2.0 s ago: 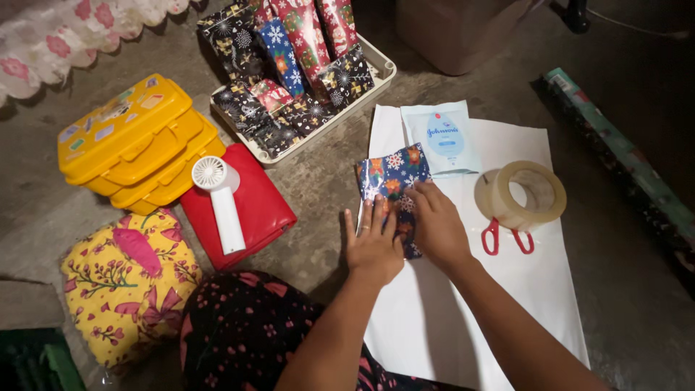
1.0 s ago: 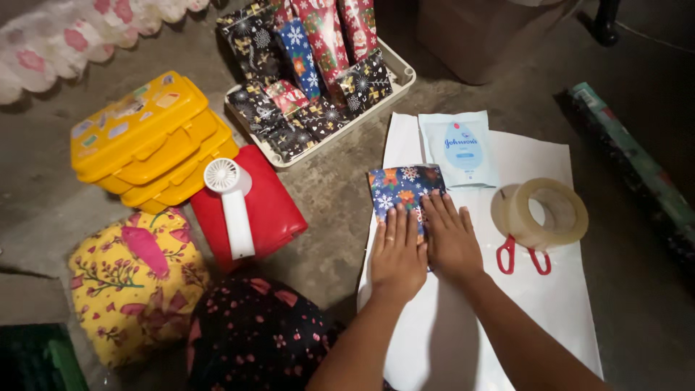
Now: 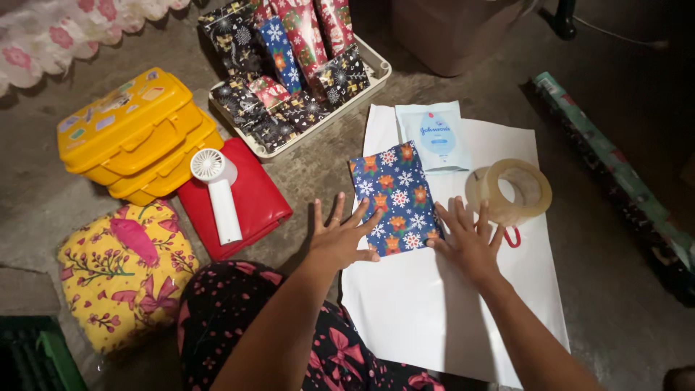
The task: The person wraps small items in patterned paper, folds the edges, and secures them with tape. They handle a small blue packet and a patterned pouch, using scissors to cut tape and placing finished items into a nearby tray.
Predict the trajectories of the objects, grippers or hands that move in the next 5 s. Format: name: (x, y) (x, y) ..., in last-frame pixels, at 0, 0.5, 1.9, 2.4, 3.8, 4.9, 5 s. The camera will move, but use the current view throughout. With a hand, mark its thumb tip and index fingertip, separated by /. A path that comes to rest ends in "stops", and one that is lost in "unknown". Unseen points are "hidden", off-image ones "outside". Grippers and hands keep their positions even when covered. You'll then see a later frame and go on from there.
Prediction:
roll of clear packing tape: (511, 192) (511, 191) (460, 184) (457, 197) (455, 211) (460, 217) (455, 220)
left hand: (379, 262)/(380, 212) (423, 227)/(404, 193) (452, 188)/(440, 185) (442, 184)/(432, 182) (435, 198)/(428, 197) (384, 184)/(383, 185) (372, 190)/(368, 193)
right hand: (426, 245)/(438, 207) (494, 233)/(518, 185) (452, 204)/(464, 179) (451, 205)/(461, 185) (458, 207)/(450, 199) (481, 213)/(466, 213) (480, 216)/(467, 217)

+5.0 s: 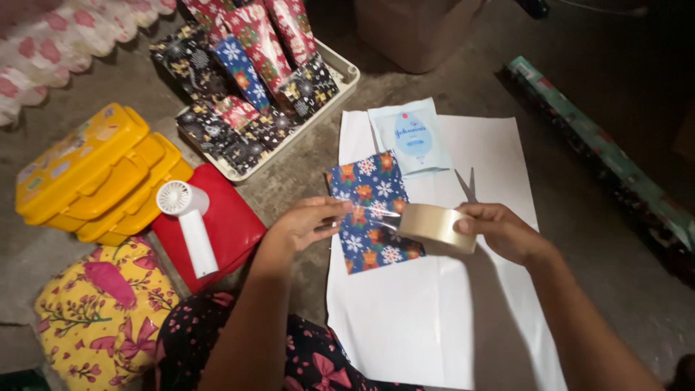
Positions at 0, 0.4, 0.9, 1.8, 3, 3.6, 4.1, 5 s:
roll of clear packing tape: (437, 228) (449, 231) (459, 237) (490, 263) (454, 222) (435, 231) (445, 221) (457, 212)
red-handled scissors: (471, 200) (471, 200) (497, 219) (547, 232) (544, 215) (528, 302) (564, 373) (513, 260)
left hand: (348, 206)/(346, 208) (344, 204)/(340, 206) (386, 167)/(382, 171) (431, 160)/(423, 162) (463, 128)/(446, 132) (432, 127)/(418, 131) (446, 118)/(429, 123) (433, 128)/(418, 132)
right hand: (462, 223)/(449, 224) (490, 222)/(471, 222) (489, 211)/(482, 212) (514, 237)/(520, 217) (513, 193)/(500, 175) (488, 225)/(448, 222) (500, 244)/(437, 258) (484, 206)/(428, 222)

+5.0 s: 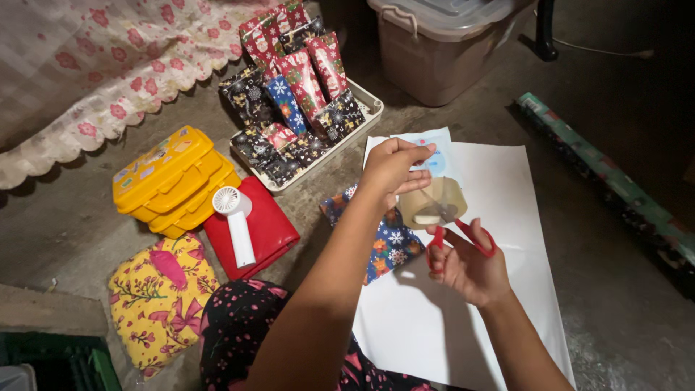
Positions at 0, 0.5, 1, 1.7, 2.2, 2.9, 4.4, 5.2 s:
red-handled scissors: (448, 218) (425, 217) (425, 216) (454, 222) (494, 231) (498, 240) (487, 244) (487, 244)
strip of clear tape: hidden hidden hidden (393, 165) (399, 200) (396, 199) (370, 201) (402, 201)
left hand: (431, 148)/(420, 152) (421, 148)/(410, 153) (416, 148)/(405, 154) (393, 140)/(385, 149) (397, 176)/(397, 181) (381, 180)/(412, 179) (313, 191)/(357, 179) (357, 228)/(344, 191)
right hand: (480, 217)/(430, 231) (452, 226)/(410, 223) (447, 227)/(410, 226) (467, 228)/(439, 226) (492, 251)/(502, 230) (500, 254)/(511, 236) (406, 197)/(378, 200) (453, 191)/(449, 192)

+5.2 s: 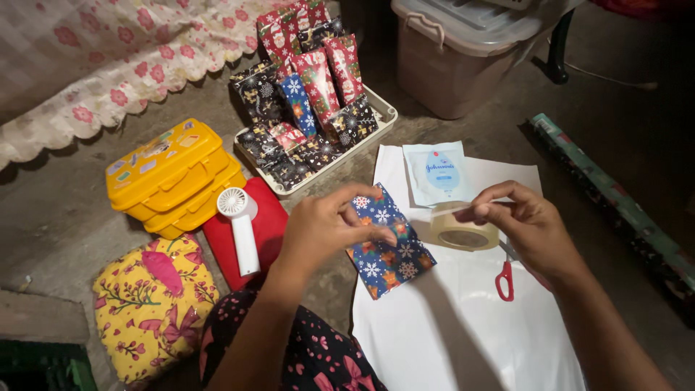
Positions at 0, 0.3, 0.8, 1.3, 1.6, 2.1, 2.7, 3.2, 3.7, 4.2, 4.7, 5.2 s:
strip of clear tape: (432, 215) (427, 210) (430, 214) (440, 211) (409, 216) (422, 215) (415, 251) (395, 265) (398, 274) (394, 283) (395, 283) (393, 291)
left hand: (386, 240)/(374, 200) (388, 229)/(396, 207) (395, 233)/(399, 223) (395, 227)/(404, 211) (394, 220)/(402, 200) (398, 219)/(414, 195) (388, 262)/(386, 246) (374, 284)/(375, 263) (377, 286)/(374, 284) (380, 306)/(375, 291) (372, 298)/(362, 282) (371, 294)/(371, 297)
right hand: (483, 208)/(478, 209) (478, 207)/(474, 206) (480, 207)/(473, 204) (482, 215)/(486, 181) (493, 216)/(505, 180) (484, 190)/(449, 195) (443, 236)/(441, 239) (427, 252)/(424, 254) (422, 262)/(419, 263) (421, 268)/(419, 271) (423, 268)/(422, 270) (416, 268)/(417, 269)

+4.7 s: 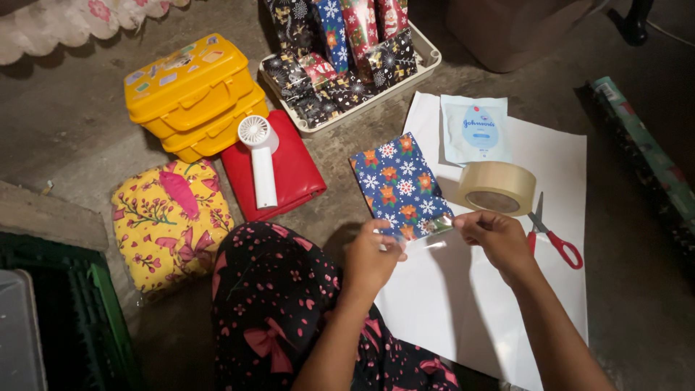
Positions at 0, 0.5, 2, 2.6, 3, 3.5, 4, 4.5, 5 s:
blue snowflake-patterned paper pouch: (401, 189) (401, 189) (401, 189) (397, 192) (395, 193) (399, 188) (421, 206) (432, 238) (442, 202)
left hand: (401, 246)/(391, 228) (399, 241)/(398, 245) (396, 239)/(394, 247) (402, 242)/(392, 249) (396, 240)/(381, 243) (396, 230)/(387, 249) (435, 206)/(476, 143) (452, 201)/(475, 183) (461, 176)/(464, 155)
right hand: (458, 223)/(456, 225) (450, 222)/(450, 224) (435, 224)/(448, 227) (433, 226)/(449, 232) (432, 225)/(449, 233) (439, 214)/(456, 220) (467, 199)/(470, 193) (482, 203)/(498, 186) (547, 107)/(577, 111)

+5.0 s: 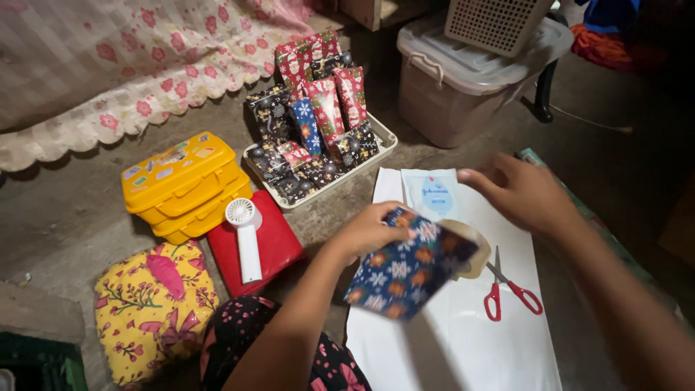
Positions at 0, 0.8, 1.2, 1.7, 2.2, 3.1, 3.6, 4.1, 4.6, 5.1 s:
blue snowflake-patterned paper pouch: (410, 264) (430, 257) (426, 260) (437, 249) (432, 250) (432, 253) (417, 256) (409, 272) (413, 295) (414, 294)
left hand: (412, 238)/(413, 220) (429, 213)/(414, 204) (415, 201)/(409, 197) (405, 191)/(396, 186) (415, 197)/(412, 192) (412, 195)/(418, 177) (418, 201)/(398, 166) (438, 220)/(433, 210) (433, 223)/(429, 221) (433, 224)/(427, 225)
right hand: (461, 181)/(486, 181) (461, 207)/(459, 204) (465, 206)/(463, 203) (462, 205)/(462, 200) (468, 204)/(467, 201) (465, 209)/(481, 183) (463, 220)/(471, 193) (460, 217)/(466, 189) (460, 225)/(461, 217) (459, 227)/(459, 222)

